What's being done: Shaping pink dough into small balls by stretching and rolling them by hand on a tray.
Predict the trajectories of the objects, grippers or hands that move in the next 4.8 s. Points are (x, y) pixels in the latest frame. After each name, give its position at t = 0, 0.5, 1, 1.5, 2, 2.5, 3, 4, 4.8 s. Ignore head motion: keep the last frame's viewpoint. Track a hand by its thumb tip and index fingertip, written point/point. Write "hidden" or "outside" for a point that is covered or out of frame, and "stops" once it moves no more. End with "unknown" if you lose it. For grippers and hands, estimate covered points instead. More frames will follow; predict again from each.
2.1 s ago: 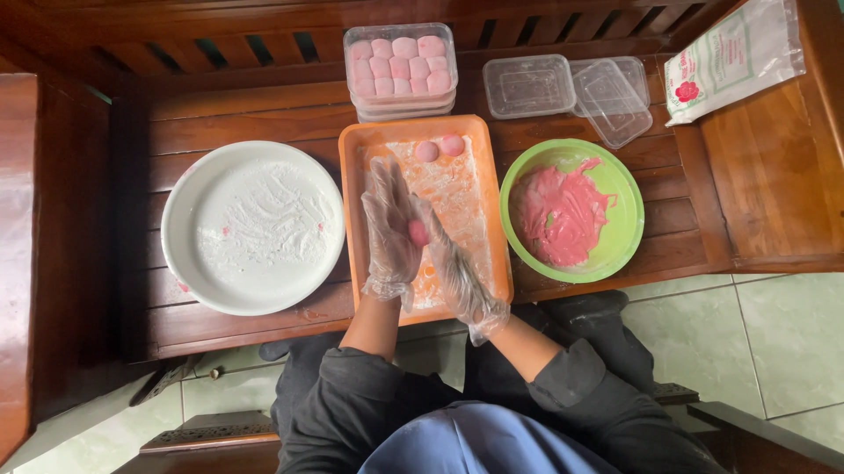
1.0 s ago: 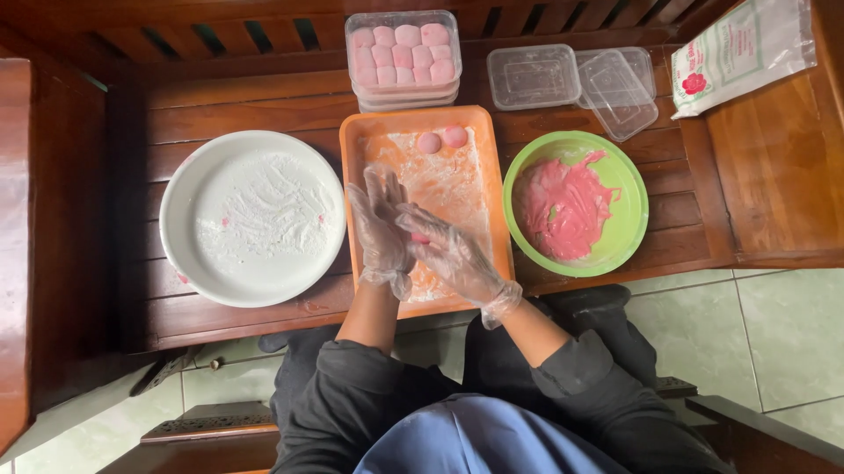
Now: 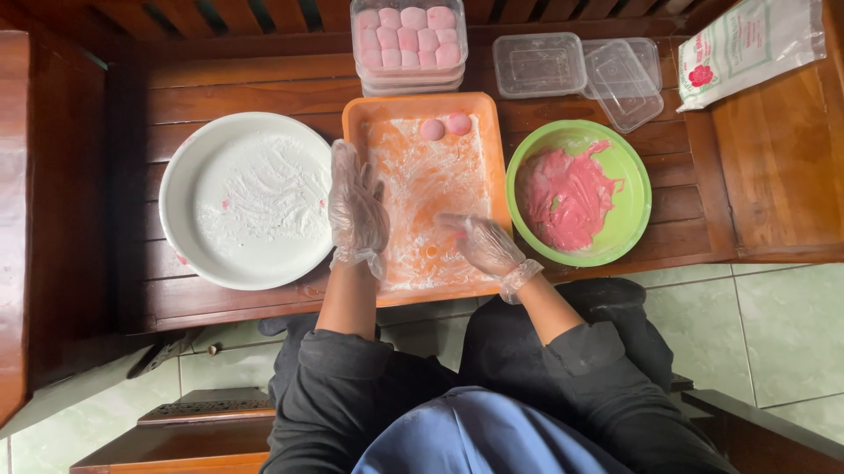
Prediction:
pink dough ball: (451, 231) (462, 233) (447, 216) (456, 236) (440, 251) (440, 251) (440, 251) (440, 251) hidden
left hand: (336, 150)/(340, 141) (461, 216)/(435, 176) (462, 220)/(446, 188) (457, 233)/(464, 213) (416, 190)/(417, 171) (328, 204)/(320, 174) (330, 203)/(323, 201) (426, 206)/(428, 196) (420, 196)/(416, 172)
right hand: (451, 239)/(433, 222) (459, 221)/(452, 184) (460, 213)/(465, 190) (455, 211)/(461, 190) (456, 209)/(457, 197) (446, 209)/(448, 200) (438, 210)/(452, 196) (464, 207)/(458, 187) (437, 247)/(433, 248)

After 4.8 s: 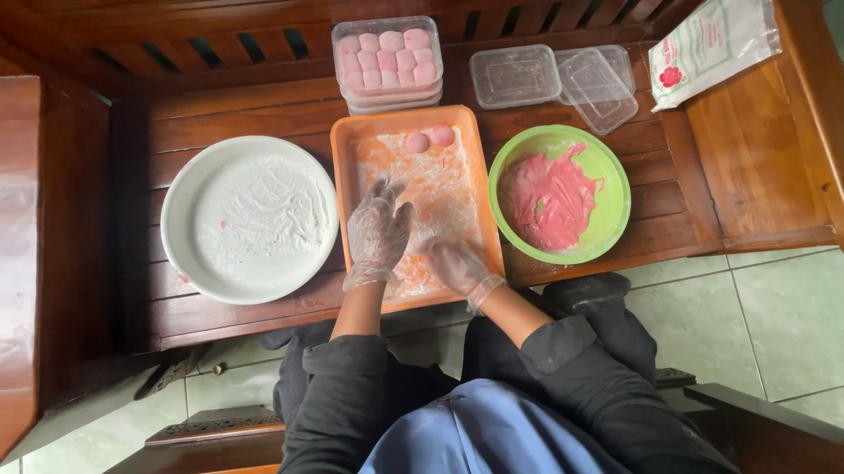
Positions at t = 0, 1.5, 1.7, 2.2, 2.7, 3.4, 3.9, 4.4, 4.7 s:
pink dough ball: hidden (412, 241) (422, 223) (414, 242) (428, 218) (419, 237) hidden hidden hidden
left hand: (407, 204)/(403, 182) (389, 204)/(386, 183) stops
right hand: (430, 254)/(427, 255) (402, 254)/(398, 218) (418, 220)/(425, 186) (411, 228)/(405, 218) (418, 213)/(425, 211) (416, 224)/(400, 218) (429, 209)/(420, 195) (425, 206)/(417, 213) (427, 213)/(419, 198)

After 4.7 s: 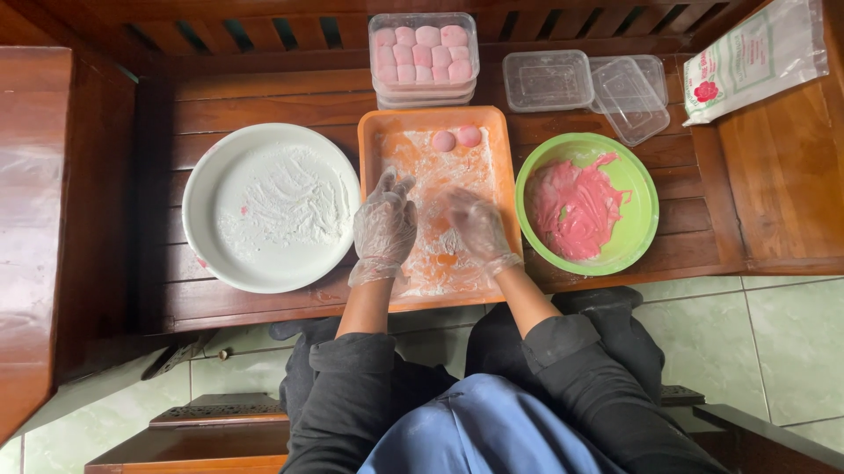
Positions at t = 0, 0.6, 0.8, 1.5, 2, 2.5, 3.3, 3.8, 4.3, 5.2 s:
pink dough ball: hidden (452, 205) (449, 221) (464, 228) (475, 233) hidden hidden hidden hidden hidden
left hand: (410, 203)/(414, 179) (434, 181)/(453, 189) (442, 188)/(455, 194) (436, 196)/(449, 183) (431, 200)/(463, 178) (425, 192)/(422, 164) (439, 203)/(443, 176) (468, 208)/(467, 184) (432, 192)/(428, 164) (443, 200)/(443, 182)
right hand: (447, 213)/(441, 197) (455, 178)/(445, 205) (471, 194)/(453, 195) (440, 225)/(433, 182) (473, 218)/(464, 159) (421, 221)/(418, 183) (443, 222)/(439, 194) (452, 204)/(444, 178) (446, 221)/(436, 196) (435, 223)/(428, 195)

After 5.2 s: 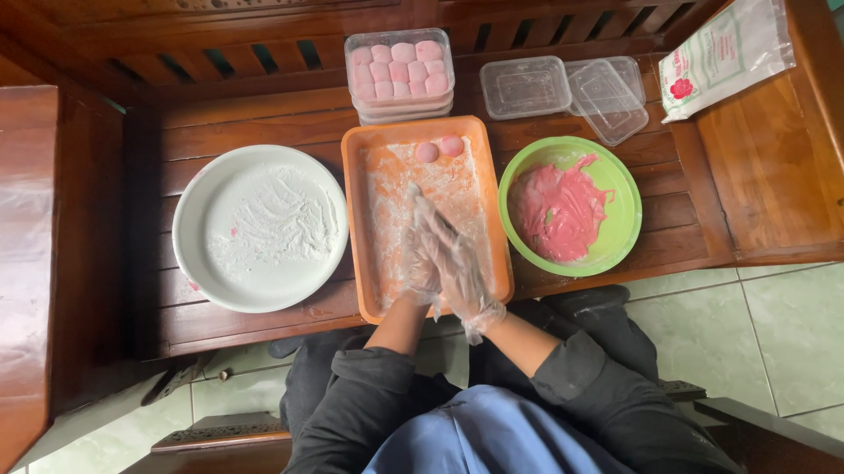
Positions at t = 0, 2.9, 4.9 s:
left hand: (427, 211)/(428, 193) (482, 232)/(475, 224) (448, 220)/(454, 200)
right hand: (419, 234)/(411, 208) (447, 218)/(452, 185) (459, 214)/(443, 199)

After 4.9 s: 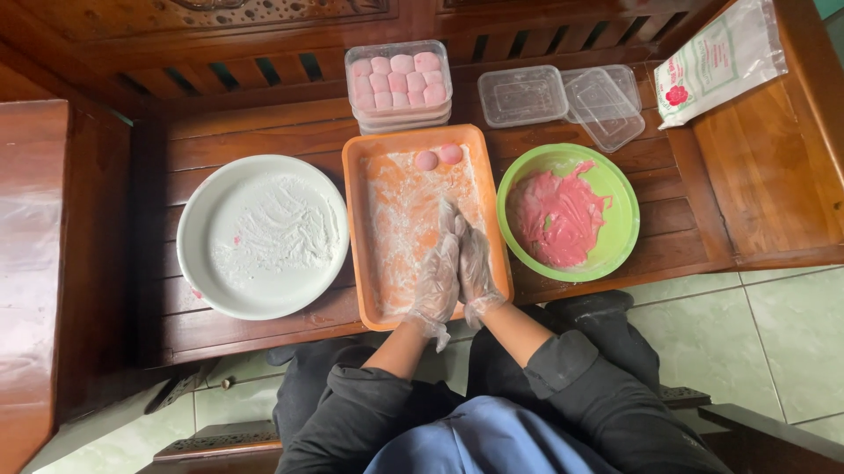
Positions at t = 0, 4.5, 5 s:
left hand: (448, 224)/(455, 206) (432, 233)/(435, 198) (438, 226)/(459, 201)
right hand: (459, 219)/(443, 204) (447, 244)/(449, 214) (446, 229)/(459, 188)

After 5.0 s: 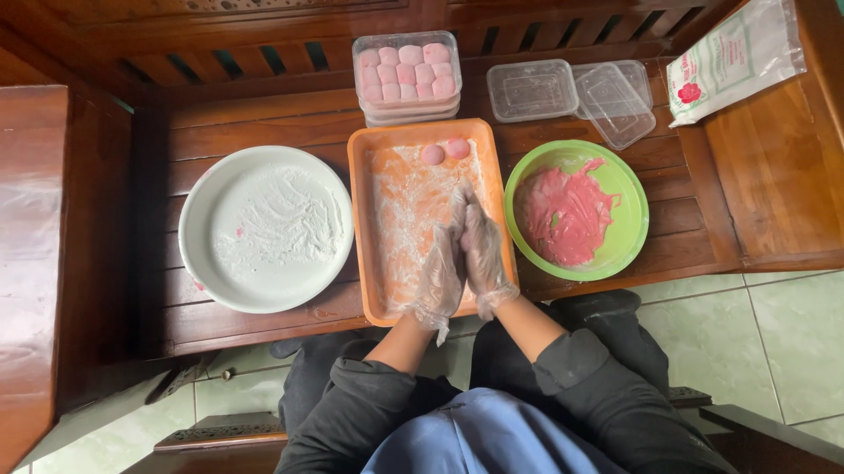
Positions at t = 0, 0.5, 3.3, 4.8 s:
left hand: (443, 222)/(464, 196) (438, 231)/(438, 202) (432, 229)/(434, 207) (382, 204)/(388, 198)
right hand: (451, 225)/(465, 184) (463, 222)/(435, 194) (466, 218)/(442, 191) (419, 162)/(407, 149)

